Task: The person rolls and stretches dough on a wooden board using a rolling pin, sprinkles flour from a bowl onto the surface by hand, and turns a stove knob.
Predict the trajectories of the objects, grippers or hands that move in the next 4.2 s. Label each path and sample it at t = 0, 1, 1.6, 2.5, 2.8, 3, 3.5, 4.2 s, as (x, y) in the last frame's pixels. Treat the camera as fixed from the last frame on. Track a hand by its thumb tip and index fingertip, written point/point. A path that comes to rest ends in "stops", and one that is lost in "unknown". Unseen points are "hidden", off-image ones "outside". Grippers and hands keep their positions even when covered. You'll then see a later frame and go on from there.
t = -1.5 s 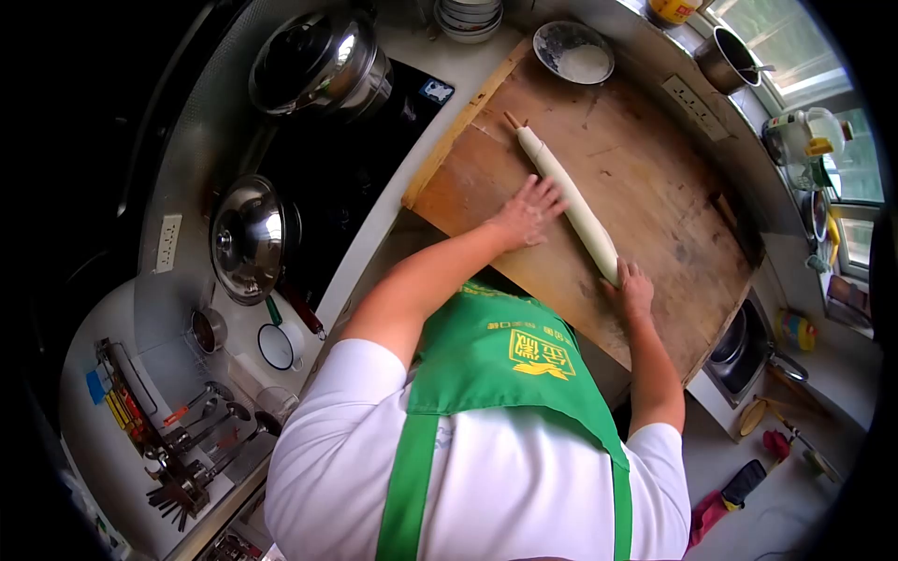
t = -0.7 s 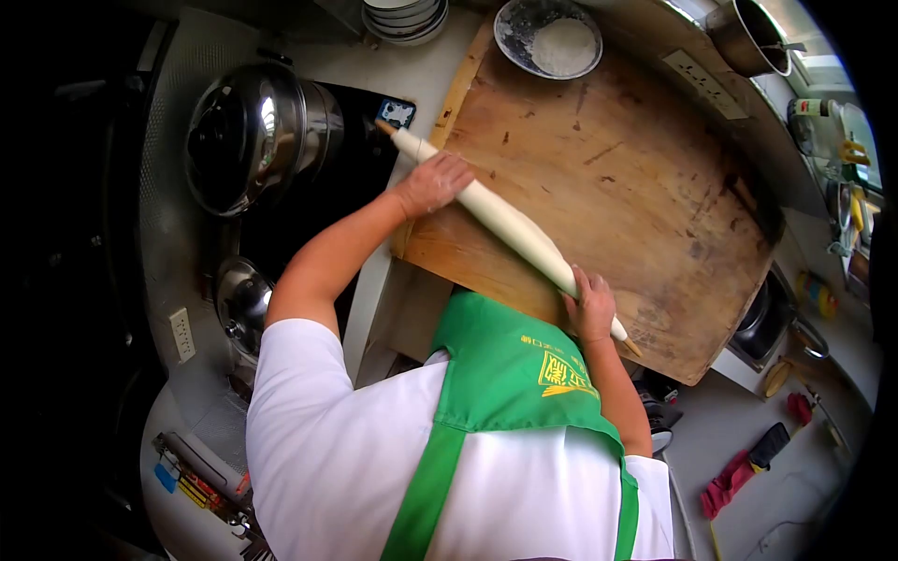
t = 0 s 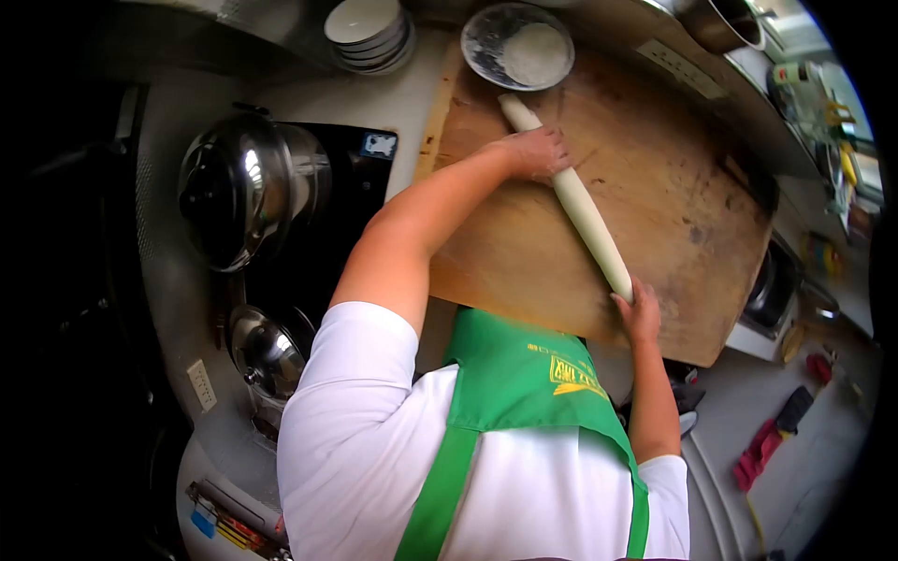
long wooden rolling pin: (581, 208) (623, 285) (624, 263) (613, 278) (630, 251) stops
pale sheet of dough: (581, 208) (618, 283) (624, 263) (611, 277) (630, 251) (623, 242) (630, 236) (626, 233)
left hand: (545, 178)/(565, 158) (590, 277)/(593, 249) (549, 225)/(541, 192) (497, 243)/(480, 211) (517, 180)/(503, 149) (585, 224)/(579, 185) (568, 198)/(550, 158) (529, 212)/(508, 174)
right hand: (615, 297)/(630, 274) (628, 290)/(641, 263) (680, 268)/(693, 251) (698, 293)/(710, 278) (717, 262)/(736, 253) (648, 254)/(664, 232) (690, 244)/(699, 227) (703, 259)/(720, 250)

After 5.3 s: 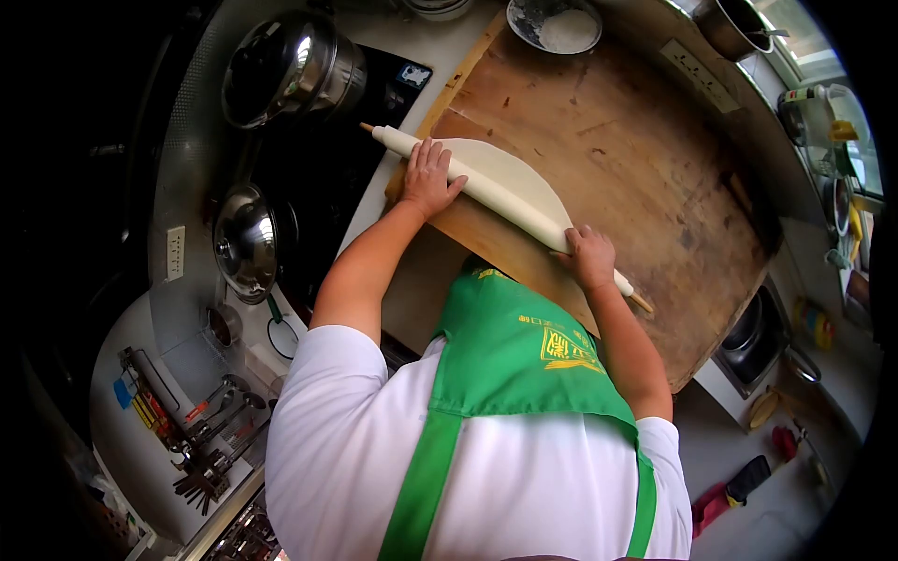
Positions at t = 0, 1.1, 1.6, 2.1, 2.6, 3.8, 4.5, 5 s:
long wooden rolling pin: (505, 205) (589, 251) (595, 238) (583, 252) (591, 242) (589, 249) (597, 227) (607, 222)
pale sheet of dough: (502, 192) (590, 246) (594, 236) (584, 244) (585, 235) (585, 243) (597, 227) (604, 220)
left hand: (465, 187)/(450, 159) (573, 199)/(586, 170) (528, 160)/(536, 134) (481, 174)/(494, 145) (580, 230)/(597, 207) (505, 174)/(516, 150) (495, 121)/(497, 99) (602, 169)/(608, 142)
right hand: (562, 259)/(572, 241) (630, 241)/(649, 224) (666, 268)/(685, 254) (672, 298)/(689, 286) (584, 235)/(597, 212) (667, 281)/(683, 272) (699, 268)/(710, 263) (634, 202)/(658, 189)

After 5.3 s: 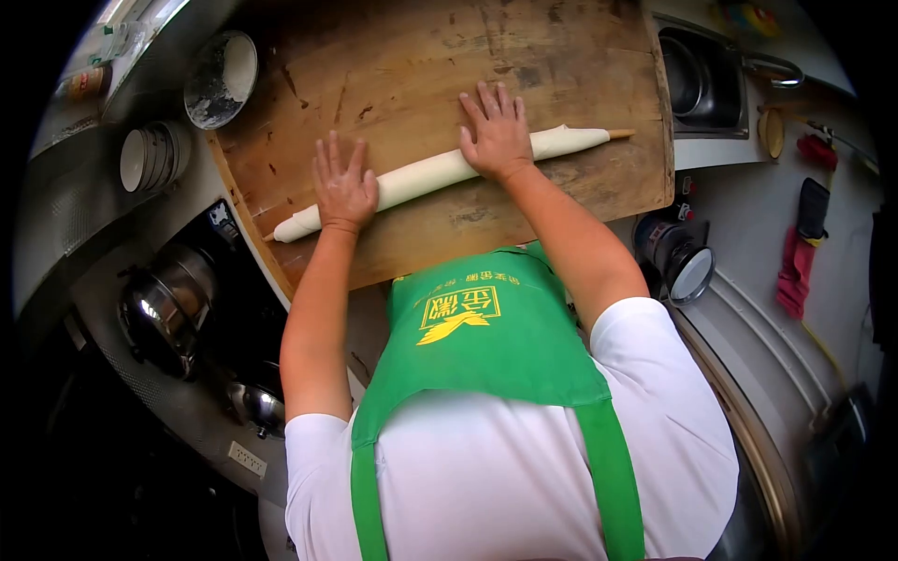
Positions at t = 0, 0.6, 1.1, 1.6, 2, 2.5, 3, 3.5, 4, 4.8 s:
long wooden rolling pin: (438, 171) (436, 182) (427, 140) (418, 132) (420, 130) (431, 165) (432, 171) (401, 42) (420, 55) (453, 120)
pale sheet of dough: (432, 173) (433, 182) (423, 142) (413, 132) (414, 130) (421, 142) (420, 144) (388, 22) (405, 22) (437, 67)
left hand: (369, 173)/(360, 140) (310, 210)/(289, 185) (304, 175)/(283, 159) (287, 156)/(257, 144) (286, 161)/(257, 151) (348, 227)/(321, 196) (361, 216)/(354, 188) (337, 87)/(324, 63) (339, 103)/(327, 81) (381, 123)/(342, 96)
right hand: (463, 137)/(464, 100) (532, 134)/(540, 104) (503, 115)/(523, 76) (497, 78)/(524, 47) (501, 79)/(519, 51) (495, 174)/(505, 133) (498, 170)/(485, 142) (478, 38)/(467, 12) (478, 50)/(491, 41) (475, 85)/(496, 41)

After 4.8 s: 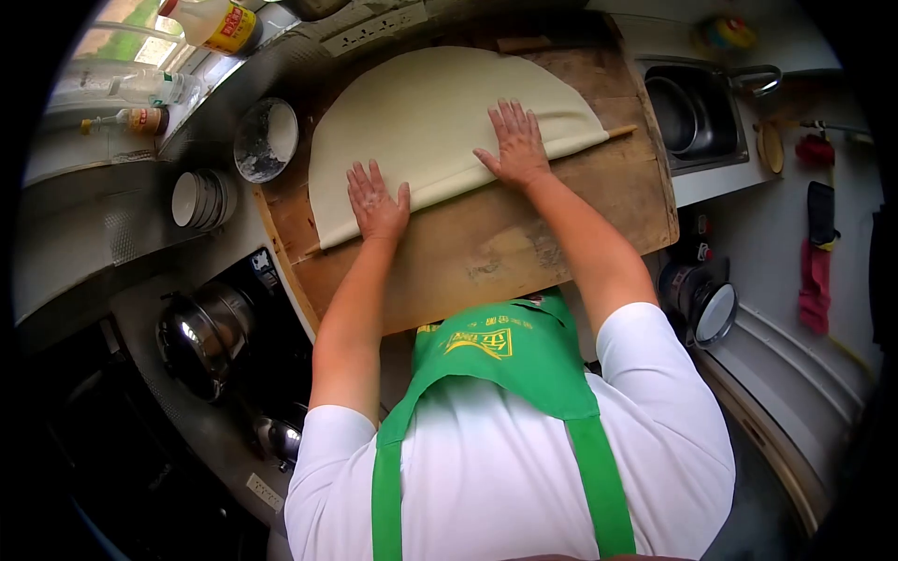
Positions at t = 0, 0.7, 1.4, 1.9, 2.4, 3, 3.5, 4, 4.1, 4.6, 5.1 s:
long wooden rolling pin: (463, 181) (497, 216) (505, 216) (499, 231) (505, 243) (509, 251) (513, 261) (518, 275) (519, 276) (511, 288) (492, 292)
pale sheet of dough: (446, 135) (472, 155) (483, 152) (468, 154) (479, 160) (482, 172) (486, 182) (489, 194) (490, 194) (486, 202) (471, 211)
left hand: (403, 186)/(369, 162) (443, 189)/(429, 154) (472, 165)/(473, 132) (517, 197)/(532, 173) (522, 219)/(539, 204) (509, 236)/(525, 215) (497, 234)/(511, 208) (496, 245)/(513, 221) (501, 250)/(514, 223) (482, 241)/(478, 213) (432, 322)/(449, 323)
right hand: (479, 149)/(493, 108) (564, 165)/(582, 134) (647, 177)/(636, 178) (645, 193)/(634, 189) (638, 215)/(627, 204) (627, 209)/(645, 228) (632, 236)/(637, 229) (635, 252)/(645, 243) (630, 254)/(640, 246) (627, 267)/(635, 262) (619, 273)/(621, 263)

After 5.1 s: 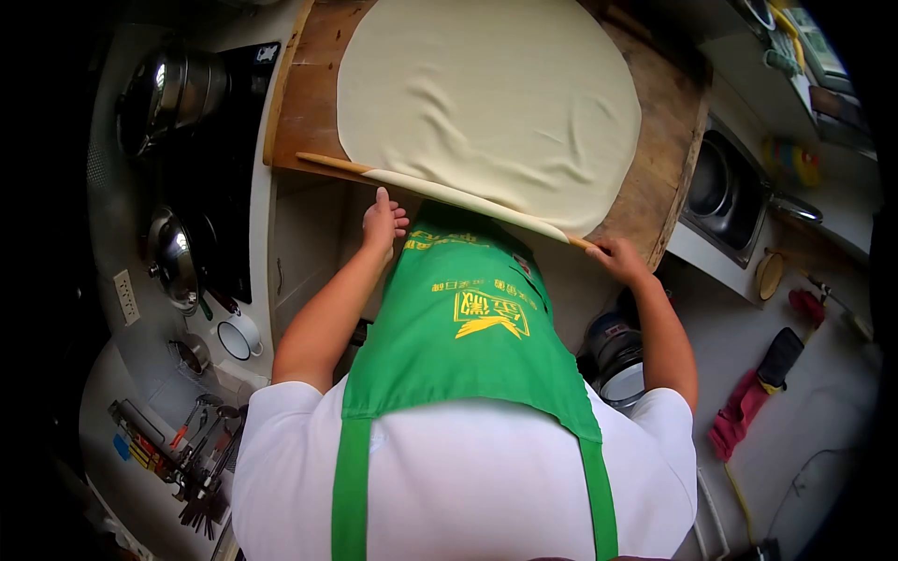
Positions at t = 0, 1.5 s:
long wooden rolling pin: (456, 198) (489, 237)
left hand: (382, 188)/(395, 204) (409, 202)/(419, 192)
right hand: (589, 257)/(595, 251) (567, 263)/(573, 257)

